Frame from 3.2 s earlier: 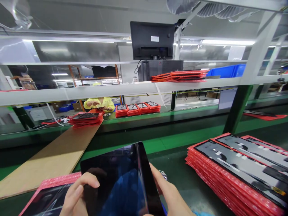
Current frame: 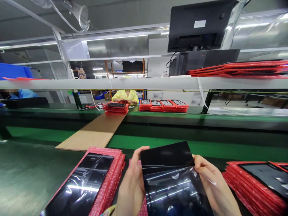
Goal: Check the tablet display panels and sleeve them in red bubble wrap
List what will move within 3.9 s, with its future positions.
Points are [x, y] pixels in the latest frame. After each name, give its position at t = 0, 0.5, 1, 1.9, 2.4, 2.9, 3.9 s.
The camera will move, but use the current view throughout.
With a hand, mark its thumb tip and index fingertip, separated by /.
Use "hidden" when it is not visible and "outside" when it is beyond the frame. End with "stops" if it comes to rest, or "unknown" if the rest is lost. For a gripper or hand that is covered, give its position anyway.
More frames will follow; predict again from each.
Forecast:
black tablet display panel: [173, 185] [173, 187] [170, 196] [172, 196] [179, 195] [180, 187] [186, 184]
left hand: [134, 154]/[147, 146] [141, 150]/[145, 141] [141, 152]/[141, 143] [145, 153]/[145, 143] [156, 167]/[158, 154] [166, 211]/[168, 159] [165, 192]/[164, 162]
right hand: [192, 166]/[199, 173] [193, 162]/[197, 169] [200, 165]/[205, 163] [192, 163]/[192, 159] [196, 158]/[201, 158] [203, 160]/[210, 163] [219, 159]/[219, 158]

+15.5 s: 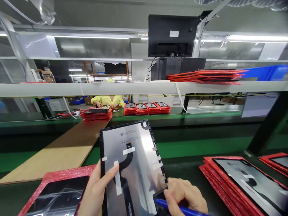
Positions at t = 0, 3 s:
black tablet display panel: [133, 174] [155, 169]
blue pen: [180, 210] [207, 196]
left hand: [120, 160]/[113, 150] [132, 174]/[132, 176]
right hand: [164, 189]/[179, 215] [187, 184]/[166, 165]

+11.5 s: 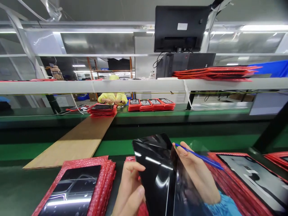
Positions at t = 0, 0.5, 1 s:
black tablet display panel: [160, 177] [168, 184] [168, 185]
blue pen: [200, 157] [200, 155] [193, 153]
left hand: [143, 183]/[143, 171] [144, 168]/[142, 162] [144, 166]/[143, 156]
right hand: [181, 151]/[182, 143] [183, 150]/[186, 146] [175, 149]/[179, 146]

